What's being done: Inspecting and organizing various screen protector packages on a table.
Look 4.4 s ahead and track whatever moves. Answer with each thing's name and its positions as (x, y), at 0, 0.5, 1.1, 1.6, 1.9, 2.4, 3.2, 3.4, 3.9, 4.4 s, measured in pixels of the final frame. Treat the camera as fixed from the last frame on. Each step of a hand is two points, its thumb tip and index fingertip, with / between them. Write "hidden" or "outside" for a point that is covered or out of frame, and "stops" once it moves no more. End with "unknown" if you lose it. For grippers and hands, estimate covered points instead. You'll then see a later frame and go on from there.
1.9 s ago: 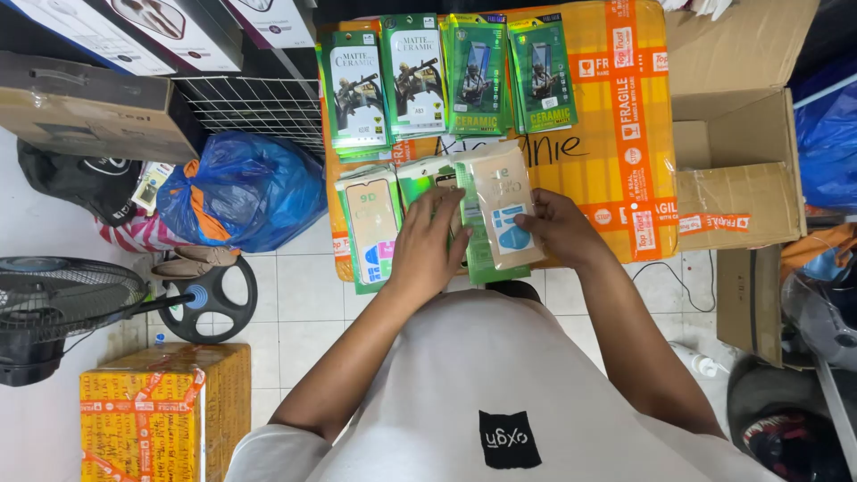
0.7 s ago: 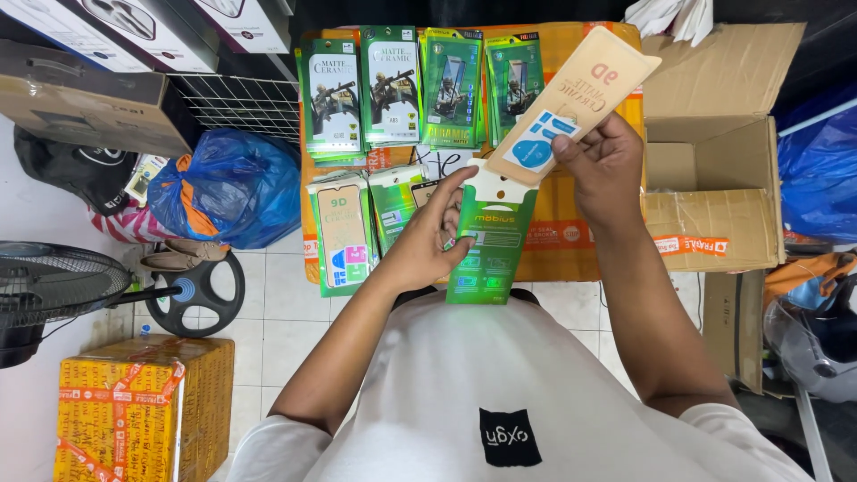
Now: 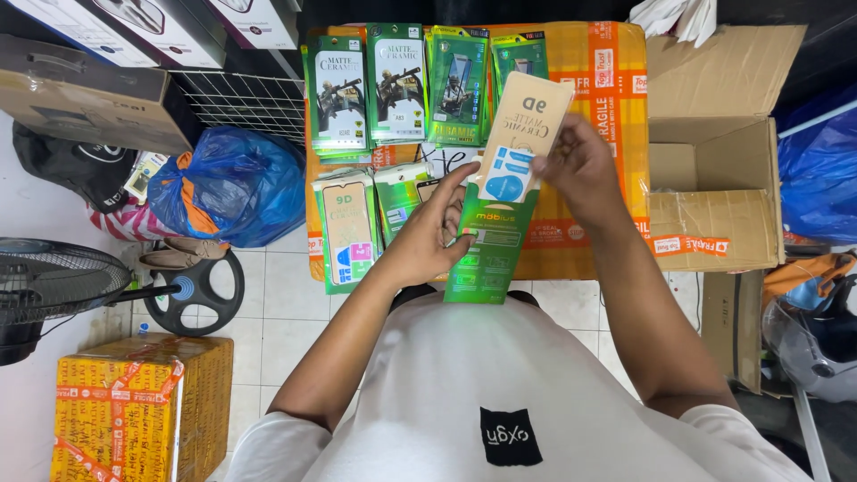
tan 9D screen protector with blue sticker: (524, 139) (504, 166) (501, 174) (500, 180) (498, 182) hidden hidden hidden hidden hidden
left hand: (471, 244)/(476, 165) (469, 240)/(472, 157) (471, 238)/(473, 154) (473, 233)/(473, 151) (471, 234)/(472, 150) (473, 230)/(471, 147) (471, 227)/(482, 164) (472, 229)/(477, 159) (480, 229)/(481, 164) (482, 231)/(492, 177)
right hand: (533, 160)/(539, 125) (532, 155)/(537, 135) (523, 175)/(522, 150) (514, 189)/(508, 168) (511, 192)/(507, 171) (507, 205)/(503, 186) (507, 196)/(505, 183) (505, 198)/(503, 180) (500, 206)/(506, 181) (518, 181)/(520, 179)

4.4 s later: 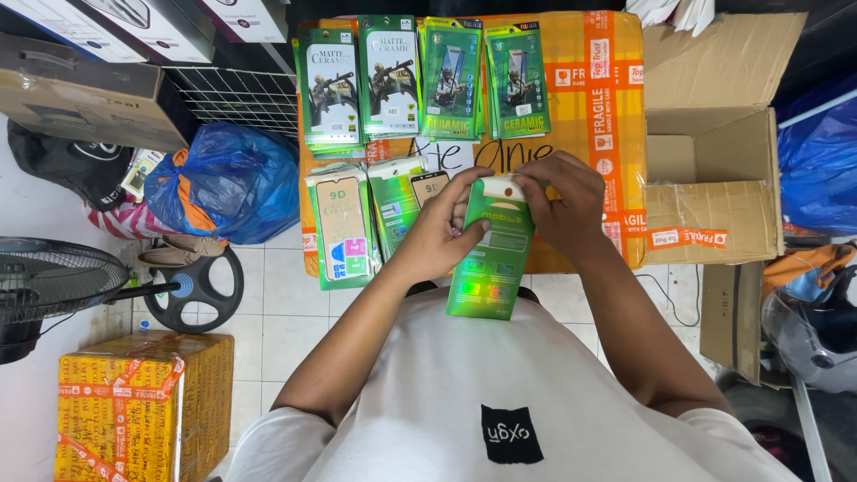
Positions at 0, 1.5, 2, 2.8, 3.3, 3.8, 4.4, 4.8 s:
green Mobius ceramic package sleeve: (491, 246) (481, 252) (487, 244) (487, 228) (498, 190) (501, 196) (498, 199) (461, 197)
left hand: (484, 228)/(494, 173) (486, 197)/(481, 180) (486, 217)/(480, 161) (495, 225)/(477, 157) (499, 230)/(471, 161) (493, 239)/(477, 164) (487, 245)/(471, 156) (444, 204)/(481, 167)
right hand: (519, 177)/(522, 175) (500, 206)/(498, 182) (505, 197)/(505, 179) (506, 199)/(513, 182) (509, 187)/(529, 179) (513, 183)/(534, 168) (530, 168)/(521, 173) (485, 231)/(492, 215)

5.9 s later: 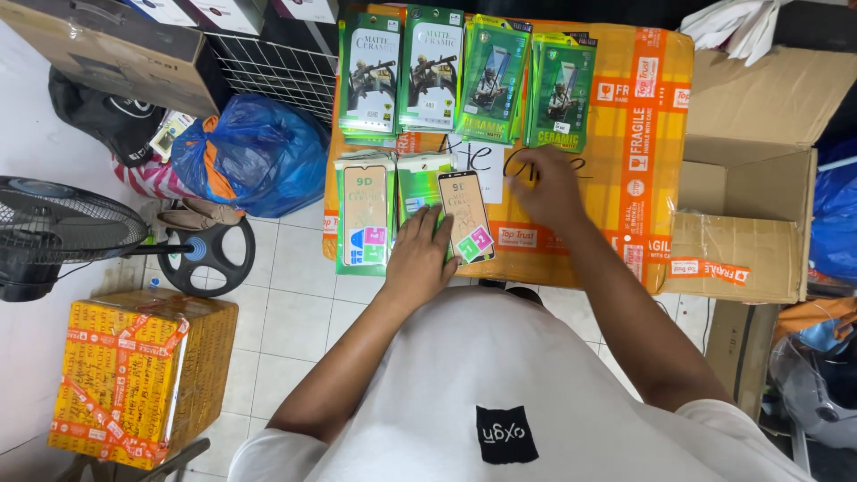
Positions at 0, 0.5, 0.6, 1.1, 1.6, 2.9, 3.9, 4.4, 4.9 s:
black-edged 9D screen protector with pink and green stickers: (466, 217) (480, 224) (486, 222) (503, 235) (532, 222) (588, 174) (555, 176) stops
green ceramic package sleeve with white diagrams: (420, 190) (420, 190) (420, 190) (465, 222) (481, 216) (467, 191) (482, 191) stops
left hand: (458, 260)/(447, 216) (440, 270)/(450, 222) (439, 268)/(451, 223) (456, 277)/(474, 267) (444, 245)/(449, 251) (428, 217)/(416, 197) (442, 219)/(432, 196) stops
right hand: (510, 180)/(521, 158) (479, 218)/(486, 179) (490, 205)/(495, 179) (505, 208)/(486, 198) (551, 195)/(544, 184) (620, 166)/(632, 164) (565, 181)/(569, 155) (561, 187)/(566, 177) (549, 194)/(556, 179)

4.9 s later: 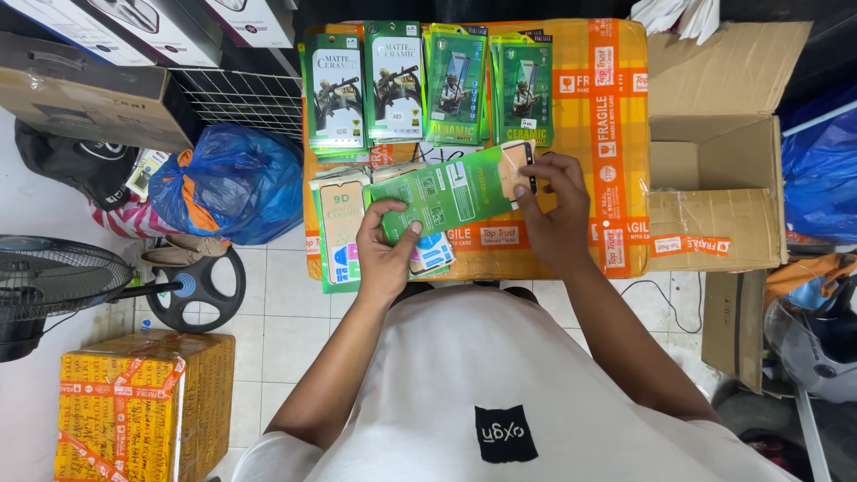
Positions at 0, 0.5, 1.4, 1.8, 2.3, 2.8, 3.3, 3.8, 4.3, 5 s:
green ceramic package sleeve with white diagrams: (442, 195) (449, 197) (454, 196) (455, 194) (457, 194) (458, 195) (465, 198) (465, 200) (467, 198) (482, 211)
left hand: (419, 225)/(406, 209) (422, 228)/(410, 214) (429, 228)/(409, 197) (430, 228)/(412, 199) (430, 224)/(412, 195) (435, 224)/(383, 173) (439, 222)/(425, 196) (442, 231)/(435, 205) (441, 230)/(439, 210) (461, 241)/(463, 223)
right hand: (519, 188)/(524, 172) (535, 173)/(543, 165) (526, 180)/(529, 161) (529, 176)/(535, 161) (526, 179)/(532, 164) (524, 184)/(527, 172) (518, 199)/(517, 184) (509, 202)/(512, 179) (536, 185)/(547, 170) (527, 193)/(544, 167)

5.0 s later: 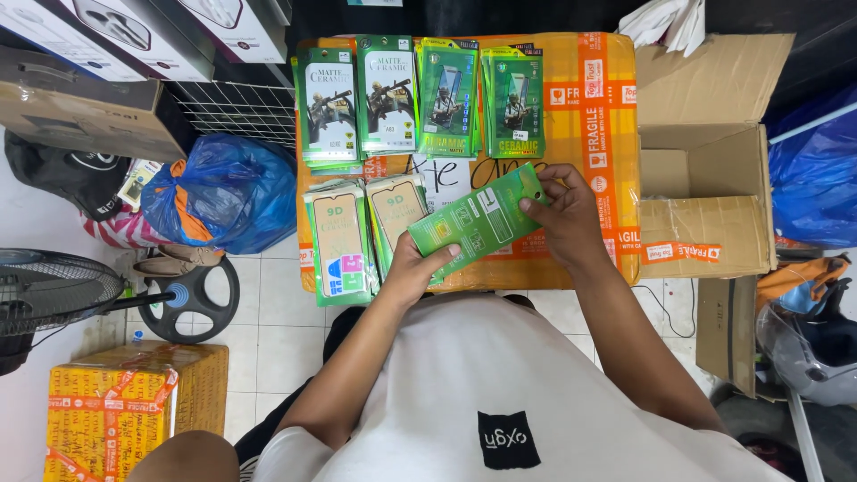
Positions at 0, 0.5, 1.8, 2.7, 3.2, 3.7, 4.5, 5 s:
left hand: (456, 250)/(459, 232) (453, 242)/(453, 229) (453, 250)/(456, 227) (456, 244)/(457, 231) (456, 241)/(456, 229) (455, 244)/(458, 227) (456, 242)/(457, 223) (454, 268)/(483, 232)
right hand: (521, 202)/(538, 176) (528, 198)/(536, 176) (525, 218)/(523, 199) (533, 201)/(534, 197) (530, 201)/(535, 200) (530, 203)/(535, 203) (529, 201)/(534, 195) (495, 229)/(486, 209)

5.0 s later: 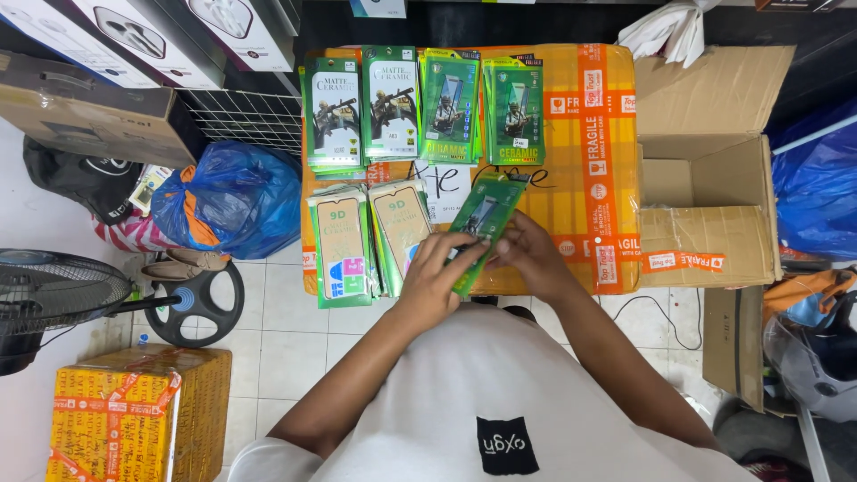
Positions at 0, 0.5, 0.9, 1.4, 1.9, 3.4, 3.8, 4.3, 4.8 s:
green ceramic package sleeve with white diagrams: (481, 228) (543, 150) (517, 109) (509, 96) stops
notched 9D screen protector with blue and pink stickers: (403, 225) (403, 225) (403, 225) (403, 225) (412, 234) (542, 135) (527, 147) (510, 160) (509, 169)
green Matte Ceramic package sleeve: hidden hidden hidden hidden (388, 224) (461, 256) stops
left hand: (454, 281)/(483, 246) (449, 273)/(452, 243) (429, 289)/(426, 247) (435, 284)/(428, 249) (437, 289)/(437, 257) (444, 255)/(453, 247) (447, 252)/(457, 243) stops
right hand: (495, 243)/(487, 223) (560, 157)/(577, 128) (535, 115)/(549, 92) (476, 189)/(482, 184) (438, 239)/(441, 224) (547, 159)/(557, 158) (533, 171)/(542, 164) (522, 184)/(532, 164) (562, 152)/(568, 140)

